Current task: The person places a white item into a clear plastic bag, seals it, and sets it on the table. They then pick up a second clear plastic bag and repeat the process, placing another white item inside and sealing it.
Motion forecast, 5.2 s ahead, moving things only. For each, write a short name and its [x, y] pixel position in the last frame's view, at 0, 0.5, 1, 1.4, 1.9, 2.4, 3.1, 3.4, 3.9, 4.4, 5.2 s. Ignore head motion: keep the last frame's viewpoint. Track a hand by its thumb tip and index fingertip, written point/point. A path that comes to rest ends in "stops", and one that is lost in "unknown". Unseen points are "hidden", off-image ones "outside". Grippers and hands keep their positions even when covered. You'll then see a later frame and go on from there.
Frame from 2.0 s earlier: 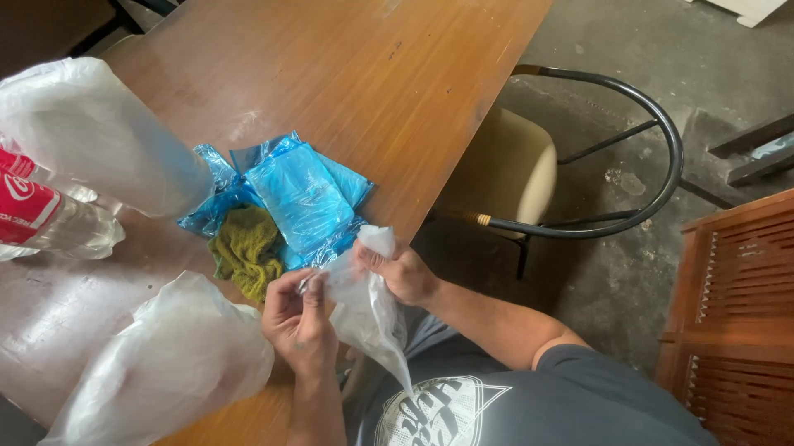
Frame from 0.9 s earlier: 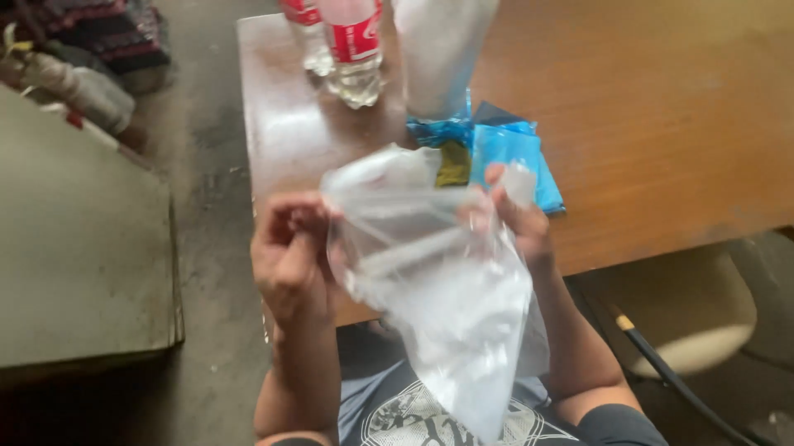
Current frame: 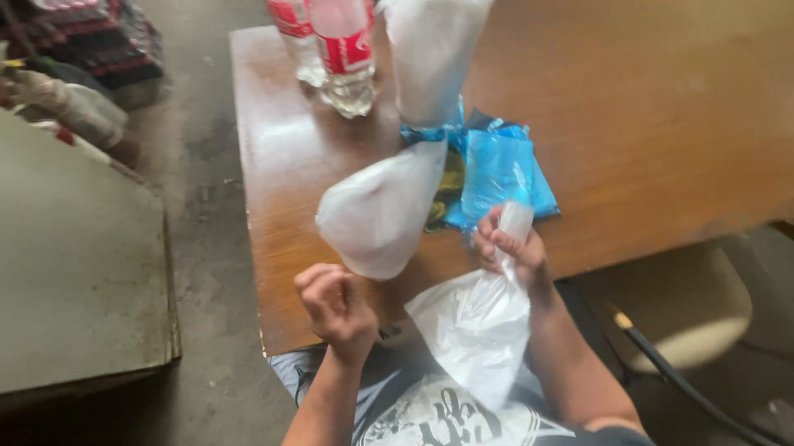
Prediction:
bunch of clear plastic bags: [481, 320] [498, 330] [491, 299] [504, 310] [511, 299] [498, 297] [501, 329] [526, 367] [465, 280] [433, 319] [414, 274]
clear plastic bag: hidden hidden hidden hidden hidden hidden [492, 307] [496, 328] [403, 259] [380, 210] [362, 202]
left hand: [346, 269]/[341, 271] [496, 238]/[486, 237] [485, 238]/[466, 213] [480, 241]/[493, 236] [484, 244]/[479, 236] [481, 254]/[476, 246] [463, 250]/[456, 257] [402, 280]/[394, 269] [327, 223]/[318, 213] [334, 232]/[332, 233] [332, 229]/[326, 224]
right hand: [492, 237]/[491, 214] [489, 283]/[485, 238] [476, 253]/[493, 222] [505, 258]/[518, 260] [521, 265]/[534, 260] [521, 269]/[526, 263] [521, 284]/[524, 288] [562, 294]/[550, 272] [443, 152]/[443, 160] [428, 232]/[423, 243] [407, 211]/[408, 201]

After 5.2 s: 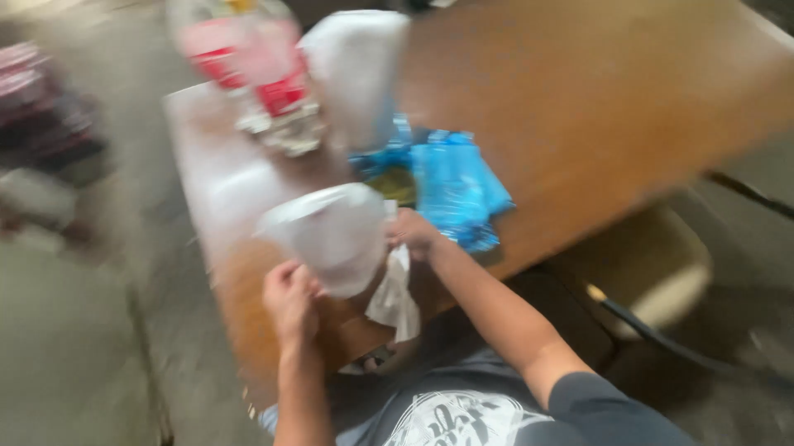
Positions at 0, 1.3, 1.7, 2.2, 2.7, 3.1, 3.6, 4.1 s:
bunch of clear plastic bags: [395, 295] [477, 300] [481, 283] [483, 273] [477, 287] [476, 282] [486, 281] [487, 286]
left hand: [304, 268]/[298, 264] [489, 241]/[477, 233] [452, 232]/[458, 219] [455, 248]/[441, 245] [447, 236]/[440, 235] [433, 279]/[431, 260] [472, 251]/[472, 248] [435, 280]/[428, 278]
right hand: [375, 235]/[374, 225] [457, 248]/[450, 243] [465, 247]/[470, 239] [469, 254]/[464, 250] [444, 246]/[449, 243] [481, 230]/[478, 223] [473, 252]/[468, 251] [477, 289]/[473, 266]

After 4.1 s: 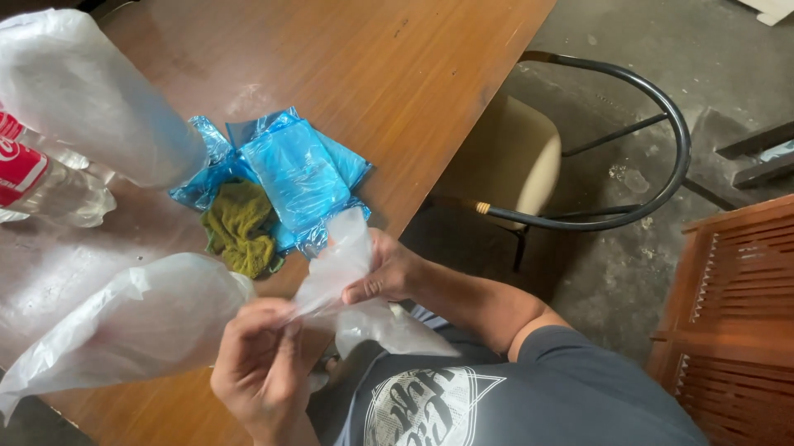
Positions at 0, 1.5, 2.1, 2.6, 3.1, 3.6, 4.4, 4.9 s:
bunch of clear plastic bags: [354, 291] [351, 359] [332, 333] [319, 344] [346, 330] [362, 313] [360, 296] [366, 291]
clear plastic bag: hidden [314, 367] [190, 411] [182, 332] [139, 331] stops
left hand: [294, 319]/[284, 322] [236, 358]/[238, 347] outside [217, 362]/[204, 358] [199, 401]/[191, 400] [330, 261]/[308, 254] [311, 277]/[306, 260] [318, 299]/[325, 288]
right hand: [346, 300]/[334, 275] [363, 326]/[360, 311] [280, 339]/[274, 329] [272, 288]/[264, 280] [308, 270]/[305, 261] [338, 249]/[320, 258] [326, 282]/[323, 266] [332, 302]/[332, 275]

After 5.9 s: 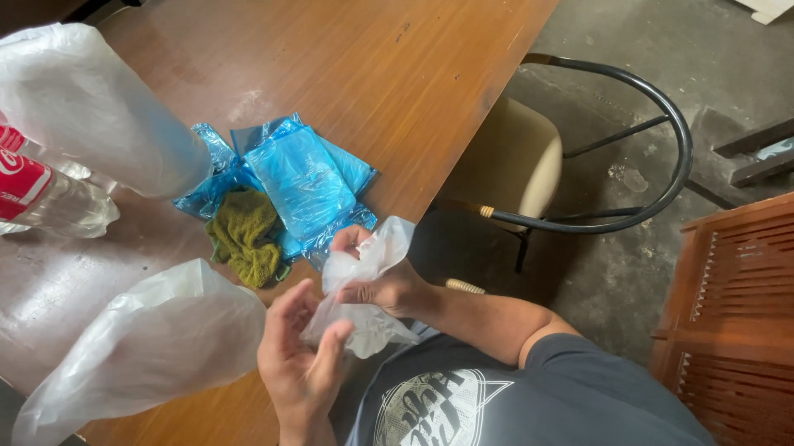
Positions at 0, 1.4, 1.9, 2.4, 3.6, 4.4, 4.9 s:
bunch of clear plastic bags: [363, 295] [324, 347] [309, 366] [326, 326] [319, 350] [325, 390] [365, 354]
clear plastic bag: hidden outside [145, 378] [82, 436] stops
left hand: [339, 324]/[308, 290] outside [186, 346]/[181, 348] [167, 413]/[158, 422] [257, 339]/[262, 320] [240, 383]/[246, 376] outside
right hand: [341, 296]/[343, 257] [280, 257]/[263, 237] [259, 322]/[242, 323] [299, 263]/[300, 277] [279, 310]/[286, 291] [308, 344]/[316, 329] [322, 279]/[318, 272]

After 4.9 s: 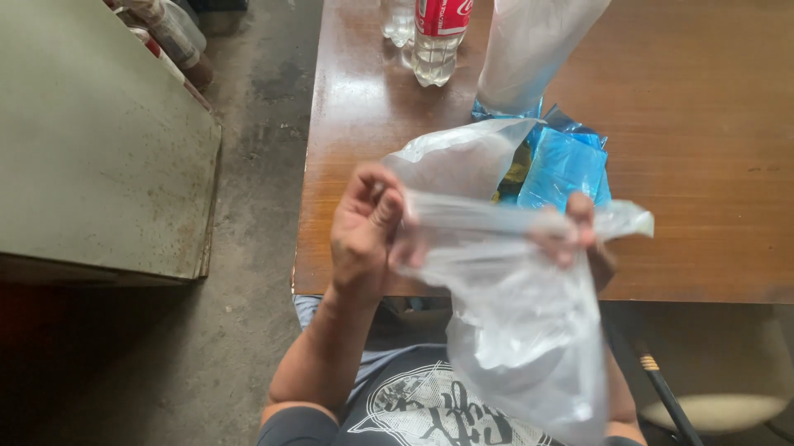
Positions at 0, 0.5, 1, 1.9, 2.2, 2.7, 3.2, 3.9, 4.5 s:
bunch of clear plastic bags: [540, 316] [490, 251] [490, 249] [550, 299] [546, 282] [582, 286] [577, 301] [576, 314] [574, 312]
clear plastic bag: [484, 260] [463, 176] [463, 174] [460, 158] stops
left hand: [390, 187]/[392, 179] [401, 189]/[395, 189] [403, 180]/[403, 176] [555, 243]/[530, 203] [548, 241]/[543, 208] [547, 241]/[568, 234] [514, 244]/[535, 232] [560, 249]/[552, 237] [552, 248]/[548, 246]
right hand: [587, 244]/[577, 238] [470, 199]/[470, 195] [484, 198]/[474, 206] [617, 239]/[593, 236] [615, 230]/[587, 222] [620, 255]/[593, 245] [644, 279]/[604, 275] [626, 286]/[587, 281] [624, 287]/[581, 271]

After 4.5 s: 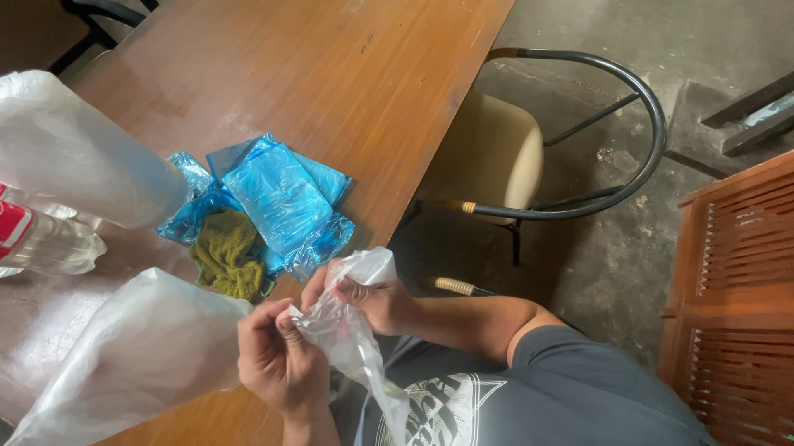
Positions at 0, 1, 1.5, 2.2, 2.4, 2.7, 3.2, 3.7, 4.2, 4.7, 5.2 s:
bunch of clear plastic bags: [350, 328] [315, 271] [321, 401] [298, 333] [308, 294] [336, 374] [287, 386] [286, 429] [286, 421] [325, 312] [312, 359]
clear plastic bag: hidden [178, 398] [172, 347] [179, 348] [114, 403] [114, 403] [114, 403] [114, 403] [114, 403] hidden hidden
clear plastic bag: hidden hidden hidden hidden hidden hidden hidden hidden [261, 423] [246, 358] [228, 292]
left hand: [284, 312]/[286, 307] [18, 427]/outside [193, 373]/[187, 370] [173, 380]/[172, 373] [171, 436]/[168, 435] [274, 360]/[233, 349] [215, 389]/[221, 383] outside/[172, 430] outside/[179, 426] [45, 430]/[8, 432] [196, 371]/[191, 369]
right hand: [338, 287]/[315, 304] [214, 240]/[205, 244] [276, 336]/[280, 343] [231, 237]/[221, 261] [293, 210]/[290, 238] [309, 257]/[281, 288] [315, 283]/[271, 301] [282, 302]/[248, 315] [284, 332]/[266, 349] [268, 225]/[223, 236] [279, 288]/[262, 301]

